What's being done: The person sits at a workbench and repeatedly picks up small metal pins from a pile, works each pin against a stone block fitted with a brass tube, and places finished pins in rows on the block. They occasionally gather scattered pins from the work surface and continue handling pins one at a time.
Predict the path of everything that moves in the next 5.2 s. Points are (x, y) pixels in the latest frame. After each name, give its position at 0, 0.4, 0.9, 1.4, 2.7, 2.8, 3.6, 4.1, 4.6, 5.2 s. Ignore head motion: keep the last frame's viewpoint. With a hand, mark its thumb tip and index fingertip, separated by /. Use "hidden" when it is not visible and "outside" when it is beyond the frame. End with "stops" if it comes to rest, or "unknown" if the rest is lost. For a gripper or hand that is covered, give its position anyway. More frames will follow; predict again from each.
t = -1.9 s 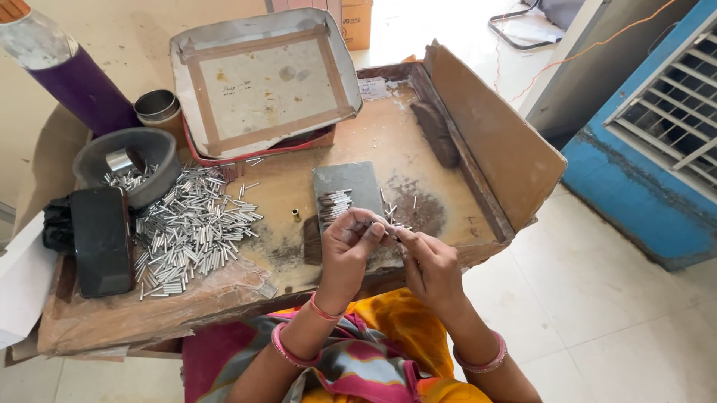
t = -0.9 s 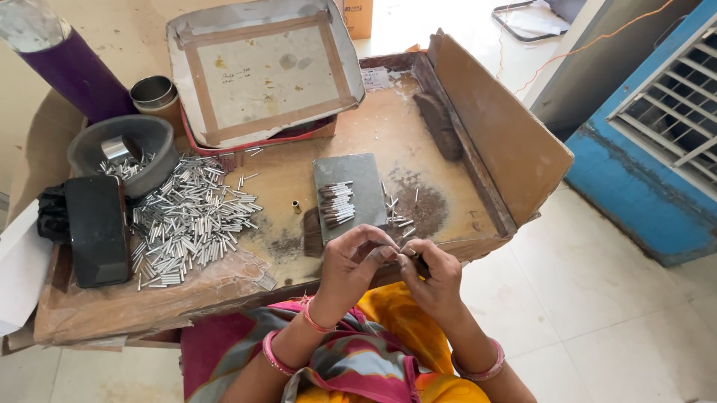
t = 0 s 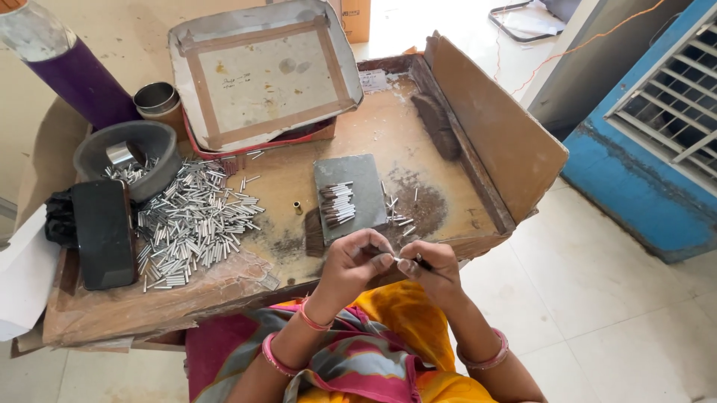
thin black stick tool with metal tip: (423, 264) (411, 257) (446, 219) hidden (408, 263) (407, 263) (410, 268) (422, 244) (420, 237) (407, 244)
small silver metal pin: (397, 259) (383, 252) (334, 207) hidden hidden hidden hidden hidden hidden hidden
small silver metal pin: (416, 194) (416, 194) (413, 198) (404, 233) (384, 251) (389, 252) (391, 256) (366, 245) hidden hidden
small silver metal pin: hidden hidden hidden hidden hidden hidden (404, 225) (404, 225) (405, 228) (424, 205)
left hand: (391, 261)/(388, 256) (380, 254)/(375, 248) (341, 224)/(337, 210) (399, 255)/(397, 255) (379, 253)/(378, 247) (376, 250)/(376, 246) (384, 254)/(379, 251) (365, 248)/(362, 243) (380, 234)/(379, 234) (409, 254)/(410, 253)
right hand: (402, 264)/(404, 262) (391, 253)/(392, 254) (416, 199)/(422, 195) (403, 240)/(403, 225) (391, 257)/(393, 249) (392, 257)/(394, 249) (395, 261)/(395, 257) (407, 233)/(405, 229) (411, 237)/(414, 228) (428, 222)/(422, 206)

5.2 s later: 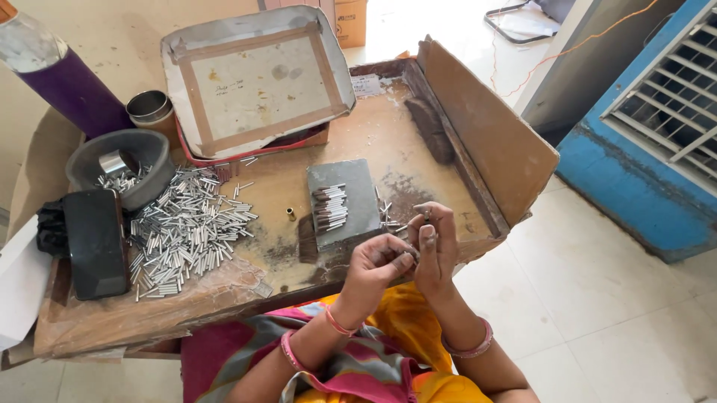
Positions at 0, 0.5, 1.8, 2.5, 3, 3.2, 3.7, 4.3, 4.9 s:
thin black stick tool with metal tip: (407, 245) (394, 252) (398, 254) hidden hidden hidden (450, 183) stops
small brass tube: (290, 214) (290, 214) (290, 214) (290, 214) (290, 214) (290, 214) (318, 191) (344, 171) (355, 169)
small silver metal pin: (421, 207) (379, 230) (370, 258) (182, 261) hidden hidden hidden hidden hidden
left hand: (408, 256)/(408, 255) (373, 231)/(372, 229) (360, 249)/(359, 249) (186, 260)/(184, 259) (207, 294)/(207, 284) (299, 273)/(301, 260) (308, 252)/(279, 210) (304, 246)/(301, 232) (284, 201)/(303, 197)
right hand: (426, 224)/(420, 208) (397, 249)/(389, 226) (376, 258)/(377, 257) (401, 208)/(398, 200) (397, 208)/(396, 193) (404, 207)/(401, 184) (317, 205)/(311, 194) (345, 173)/(334, 170) (310, 253)/(303, 242)

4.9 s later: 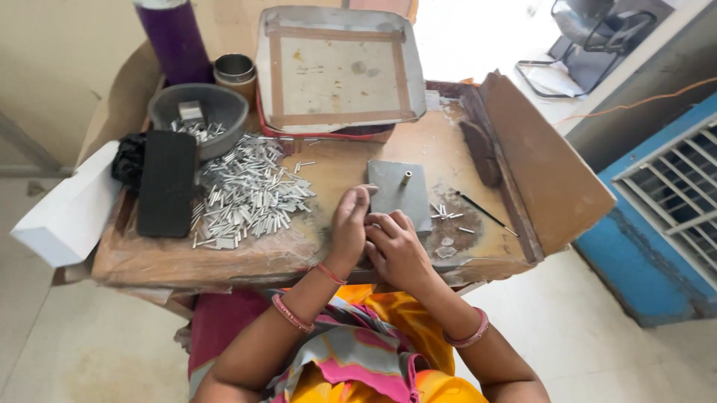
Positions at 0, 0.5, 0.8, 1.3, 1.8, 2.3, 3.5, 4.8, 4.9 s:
bundle of brown bristles: (490, 172) (494, 173) (491, 169) (502, 187) (502, 194) (508, 204) (363, 174) (350, 167) (351, 167)
left hand: (359, 189)/(373, 189) (369, 192)/(365, 188) (366, 192)/(360, 188) (374, 193)/(368, 189) (373, 197)/(367, 193) (372, 197)/(368, 193) (355, 164)/(346, 160) (268, 191)/(260, 187) (268, 192)/(261, 186)
right hand: (372, 243)/(370, 231) (509, 185)/(500, 156) (502, 178)/(492, 150) (509, 203)/(499, 176) (516, 214)/(495, 170) (509, 210)/(503, 189) (360, 191)/(356, 166) (354, 153)/(319, 162) (357, 156)/(326, 161)

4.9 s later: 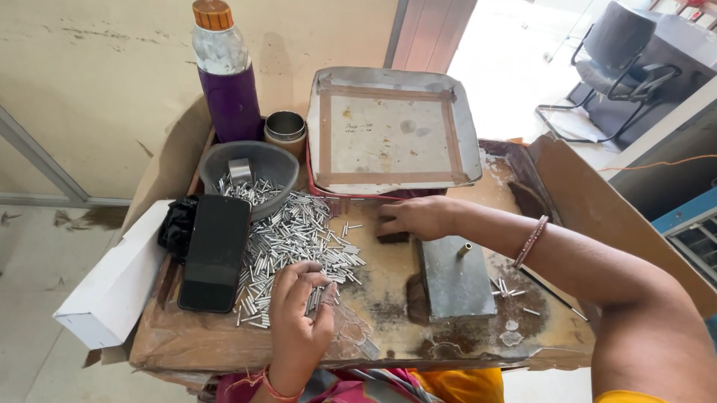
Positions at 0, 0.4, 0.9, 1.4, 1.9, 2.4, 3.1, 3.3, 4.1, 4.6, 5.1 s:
bundle of brown bristles: (392, 232) (384, 226) (400, 256) (403, 261) (391, 260) (412, 261) hidden hidden (398, 268) (401, 256) (412, 262)
left hand: (331, 288)/(325, 282) (335, 289)/(330, 283) (375, 251)/(381, 252) (407, 235)/(412, 231) (402, 286)/(398, 264) (414, 283)/(402, 267) (414, 254)/(406, 235) (409, 250)/(405, 235) (414, 253)/(410, 237) (419, 239)/(421, 237) (392, 284)/(394, 273)
right hand: (411, 231)/(376, 234) (391, 241)/(382, 219) (412, 281)/(409, 266) (416, 297)/(405, 264) (416, 289)/(413, 271) (449, 301)/(441, 283) (416, 312)/(409, 301) (418, 311)/(412, 303) (413, 332)/(409, 317) (521, 248)/(517, 238) (511, 159)/(507, 154)

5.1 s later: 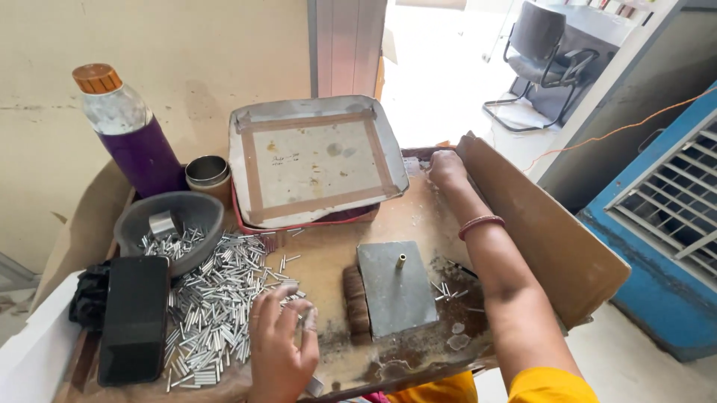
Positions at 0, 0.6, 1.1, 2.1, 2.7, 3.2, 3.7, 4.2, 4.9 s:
left hand: (307, 321)/(305, 308) (320, 325)/(313, 320) (317, 323)/(311, 317) (295, 328)/(294, 320) (293, 335)/(291, 324) (322, 343)/(315, 330) (398, 366)/(346, 301) (385, 312)/(341, 265) outside
right hand: (434, 167)/(431, 163) (417, 167)/(415, 159) (425, 161)/(426, 160) (353, 313)/(346, 308) (351, 301)/(344, 294) (362, 335)/(350, 324) (448, 358)/(448, 352) (446, 356)/(447, 348) (456, 348)/(451, 342)

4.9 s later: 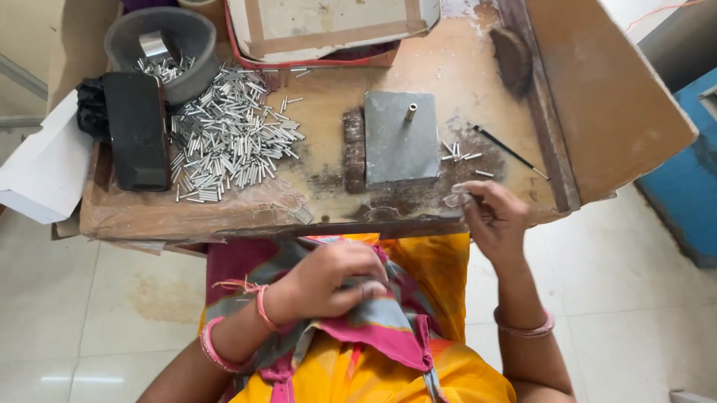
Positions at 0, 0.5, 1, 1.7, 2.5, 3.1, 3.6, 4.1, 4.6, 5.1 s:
left hand: (380, 295)/(378, 286) (379, 230)/(375, 226) (433, 241)/(441, 240) (414, 267)/(426, 266) (390, 251)/(387, 235) (296, 246)/(294, 243) (155, 227)/(161, 213) (105, 274)/(110, 272) (246, 191)/(242, 194) (297, 200)/(292, 198)
right hand: (465, 196)/(460, 189) (490, 177)/(488, 165) (510, 181)/(508, 172) (503, 181)/(499, 173) (507, 191)/(502, 180) (518, 212)/(515, 200) (536, 201)/(526, 189) (513, 178)/(506, 174) (511, 275)/(507, 259) unknown

